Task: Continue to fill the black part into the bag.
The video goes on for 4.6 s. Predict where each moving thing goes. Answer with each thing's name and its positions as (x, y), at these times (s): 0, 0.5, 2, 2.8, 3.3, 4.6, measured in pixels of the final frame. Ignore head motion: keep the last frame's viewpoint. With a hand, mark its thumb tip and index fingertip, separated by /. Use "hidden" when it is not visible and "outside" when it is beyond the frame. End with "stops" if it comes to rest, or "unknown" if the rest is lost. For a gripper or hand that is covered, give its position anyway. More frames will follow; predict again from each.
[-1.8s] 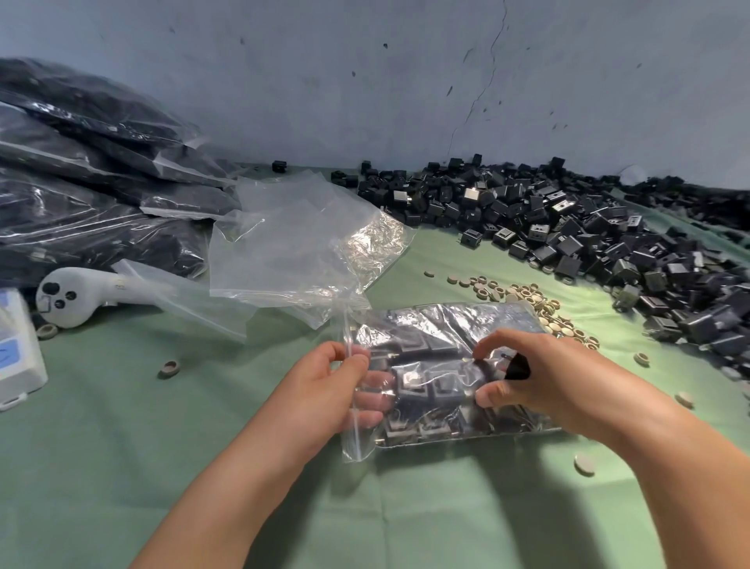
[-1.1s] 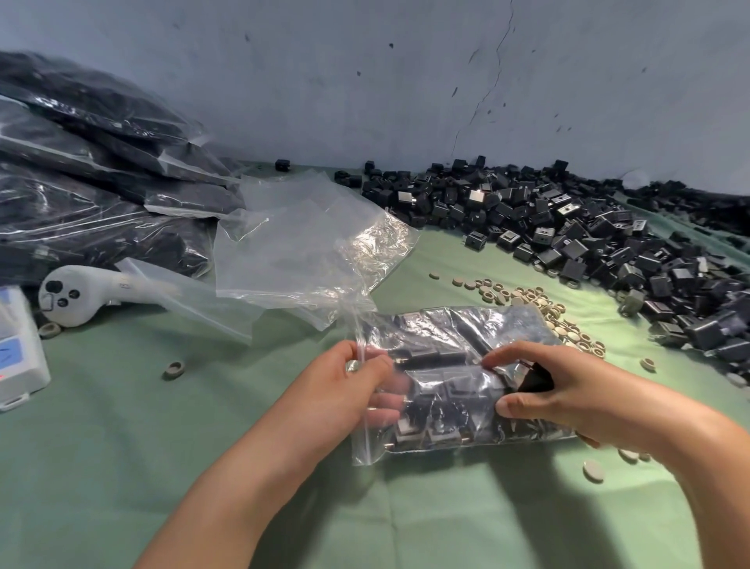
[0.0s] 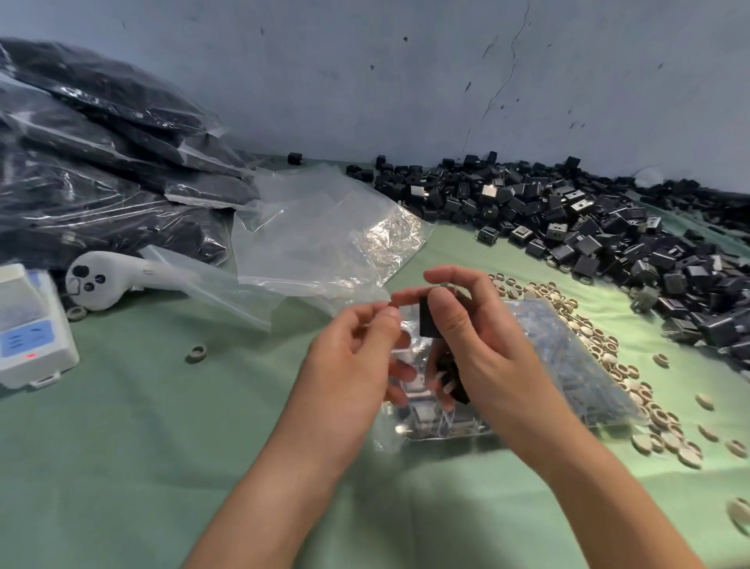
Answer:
clear zip bag filled with black parts: (504, 370) (504, 370) (495, 378) (522, 391) stops
small black cube part: (434, 314) (364, 333) hidden hidden hidden hidden
small black cube part: (452, 379) hidden (578, 328) (435, 315) (342, 361) hidden
left hand: (389, 309)/(406, 314) (372, 337)/(361, 329) (395, 383)/(406, 358) (442, 332)/(432, 304) (336, 356)/(340, 348) (409, 371)/(422, 386)
right hand: (434, 295)/(419, 282) (424, 300)/(420, 264) (563, 302)/(563, 290) (455, 290)/(401, 312) (463, 320)/(440, 296) (523, 367)/(506, 340)

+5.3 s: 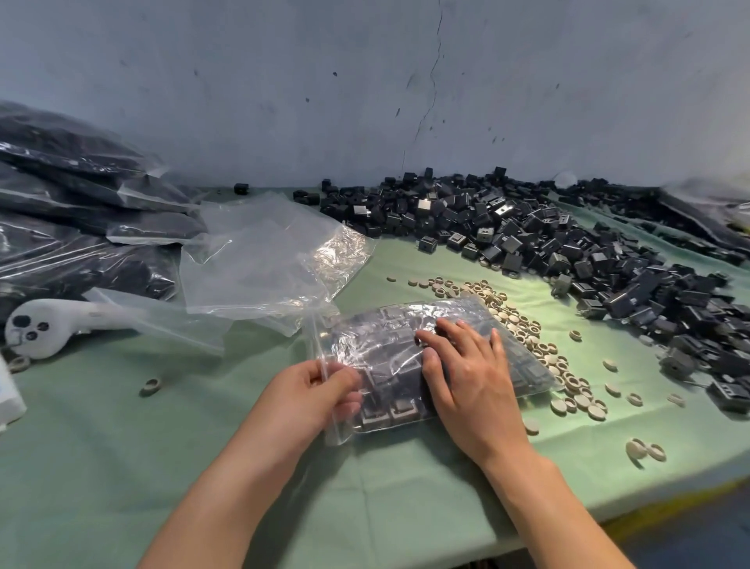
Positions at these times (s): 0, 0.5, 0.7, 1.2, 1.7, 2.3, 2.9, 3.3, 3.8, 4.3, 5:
clear zip bag filled with black parts: (425, 365) (438, 359) (443, 357) (453, 355) (445, 356) (430, 355) (428, 341) (412, 362) (404, 374) (400, 375) (406, 372)
left hand: (355, 373)/(355, 376) (351, 360)/(353, 363) (351, 364)/(354, 369) (355, 359)/(361, 367) (366, 353)/(369, 365) (304, 337)/(301, 345) (307, 311)/(314, 334) (281, 371)/(291, 400) (282, 359)/(284, 390) (280, 361)/(282, 393) (290, 347)/(292, 377)
right hand: (430, 349)/(417, 331) (399, 360)/(389, 335) (382, 362)/(374, 341) (372, 363)/(359, 335) (409, 347)/(397, 328) (384, 345)/(372, 335) (369, 308)/(357, 301) (332, 318)/(315, 316) (301, 362)/(290, 356) (300, 362)/(289, 357) (299, 345)/(298, 339)

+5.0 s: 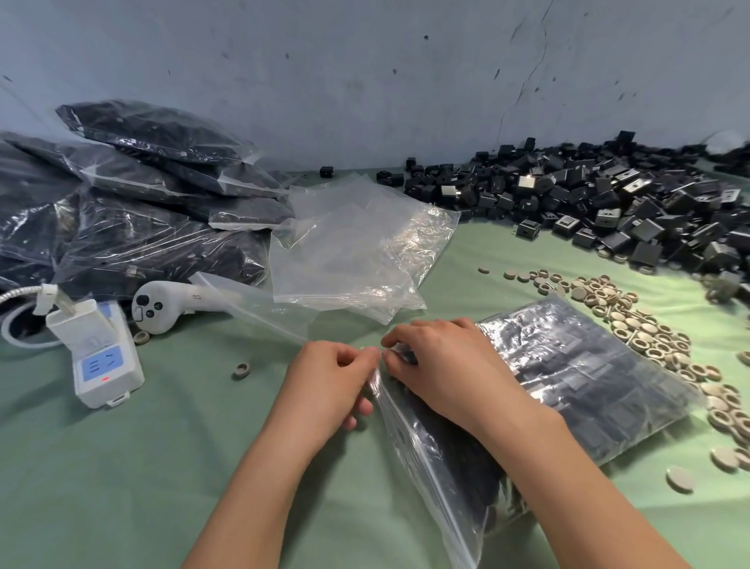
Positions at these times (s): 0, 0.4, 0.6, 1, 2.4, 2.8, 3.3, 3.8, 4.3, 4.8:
clear zip bag filled with black parts: (525, 411) (523, 411) (522, 410) (523, 411) (523, 405) (528, 392) stops
left hand: (373, 345)/(374, 377) (369, 356)/(367, 393) (369, 357)/(369, 393) (376, 363)/(374, 397) (379, 353)/(381, 385) (379, 342)/(375, 382) (375, 342)/(374, 378) (375, 333)/(367, 363) (373, 315)/(368, 337) (379, 349)/(367, 381)
right hand: (382, 344)/(381, 335) (385, 341)/(382, 336) (385, 340)/(382, 336) (384, 341)/(381, 335) (391, 326)/(384, 322) (391, 320)/(380, 313) stops

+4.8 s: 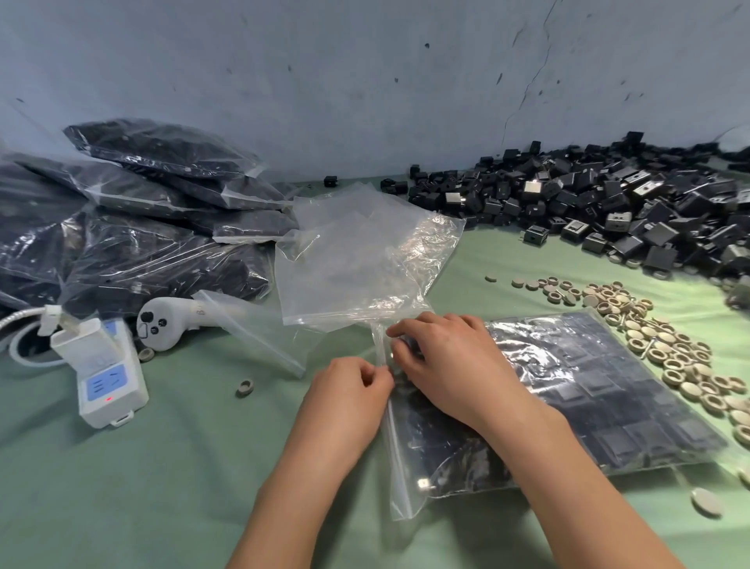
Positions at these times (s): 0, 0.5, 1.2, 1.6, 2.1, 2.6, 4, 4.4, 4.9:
clear zip bag filled with black parts: (539, 407) (538, 405) (539, 406) (539, 406) (540, 406) (537, 407) (533, 414) (524, 422) (521, 421)
left hand: (383, 363)/(371, 398) (382, 366)/(362, 406) (384, 382)/(364, 419) (389, 391)/(371, 428) (392, 395)/(375, 439) (397, 412)/(378, 457) (407, 463)/(385, 510) (410, 487)/(372, 521) (411, 515)/(392, 561)
right hand: (397, 335)/(387, 326) (396, 333)/(387, 328) (396, 333)/(387, 330) (397, 333)/(386, 329) (397, 332)/(387, 327) (397, 333)/(386, 330) (419, 314)/(405, 305) (484, 384)/(468, 361) (485, 388)/(467, 371)

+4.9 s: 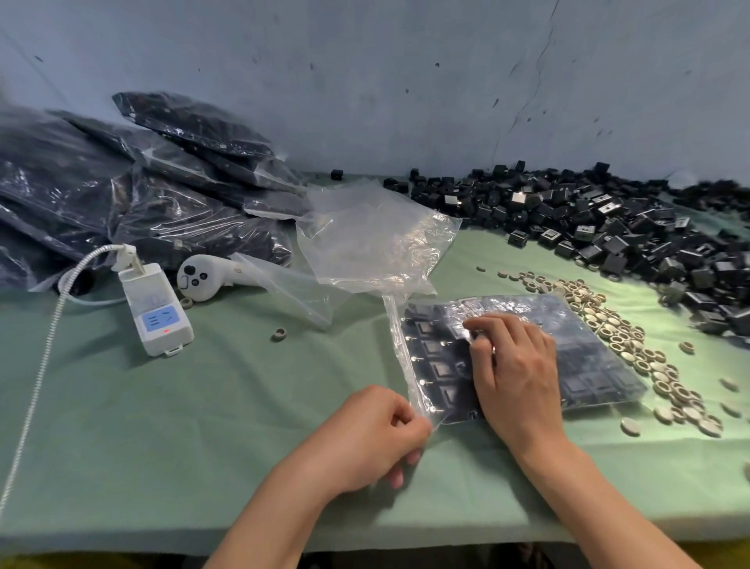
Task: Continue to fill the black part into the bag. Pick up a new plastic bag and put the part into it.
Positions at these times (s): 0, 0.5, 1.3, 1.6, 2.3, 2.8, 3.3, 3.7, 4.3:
clear zip bag filled with black parts: (510, 355) (508, 354) (523, 355) (533, 354) (535, 350) (529, 353) (517, 361) (527, 372) (477, 227)
left hand: (426, 421)/(410, 454) (423, 417)/(411, 444) (429, 408)/(419, 427) (422, 395)/(412, 411) (410, 362)/(396, 373) (393, 315)/(387, 332) (359, 297)/(366, 308) (407, 351)/(396, 377) (396, 140)/(403, 164)
right hand: (484, 333)/(469, 326) (439, 402)/(433, 391) (430, 417)/(431, 418) (435, 411)/(434, 422) (426, 408)/(436, 415) (425, 410)/(433, 416) (426, 418)/(424, 419) (565, 329)/(552, 311) (553, 284)/(544, 272)

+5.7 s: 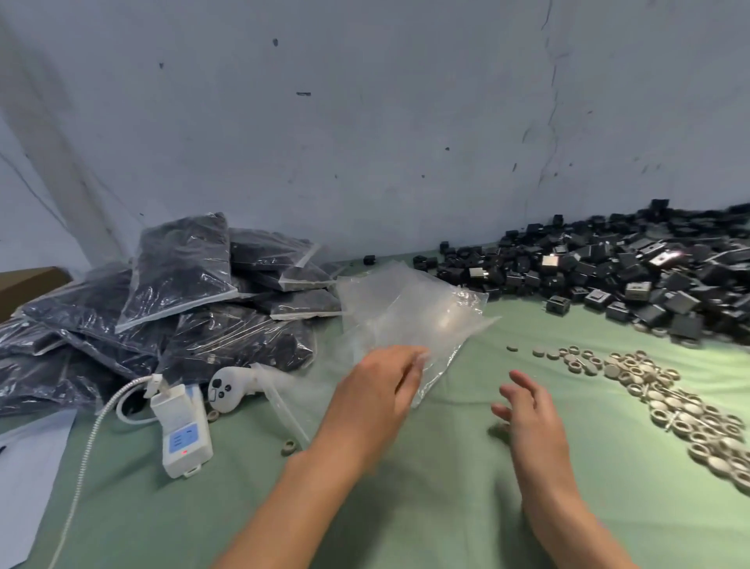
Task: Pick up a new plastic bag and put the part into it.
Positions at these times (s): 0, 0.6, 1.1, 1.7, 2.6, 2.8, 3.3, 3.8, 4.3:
empty clear zip bag: (410, 323) (594, 472) (584, 501) (552, 506) (523, 504) (484, 477) (498, 491) (515, 514) (509, 512)
left hand: (425, 359)/(429, 368) (438, 431)/(453, 416) (445, 461)/(474, 428) (478, 472)/(486, 425) (455, 446)/(453, 407) (433, 434)/(430, 402) (442, 442)/(441, 404) (461, 461)/(460, 411) (459, 459)/(455, 411)
right hand: (510, 387)/(504, 371) (713, 394)/(618, 400) (647, 374)/(622, 409) (622, 408)/(613, 409) (665, 452)/(658, 436) (632, 466)/(630, 470) (642, 419)/(640, 398) (575, 431)/(585, 394) (518, 446)/(513, 406)

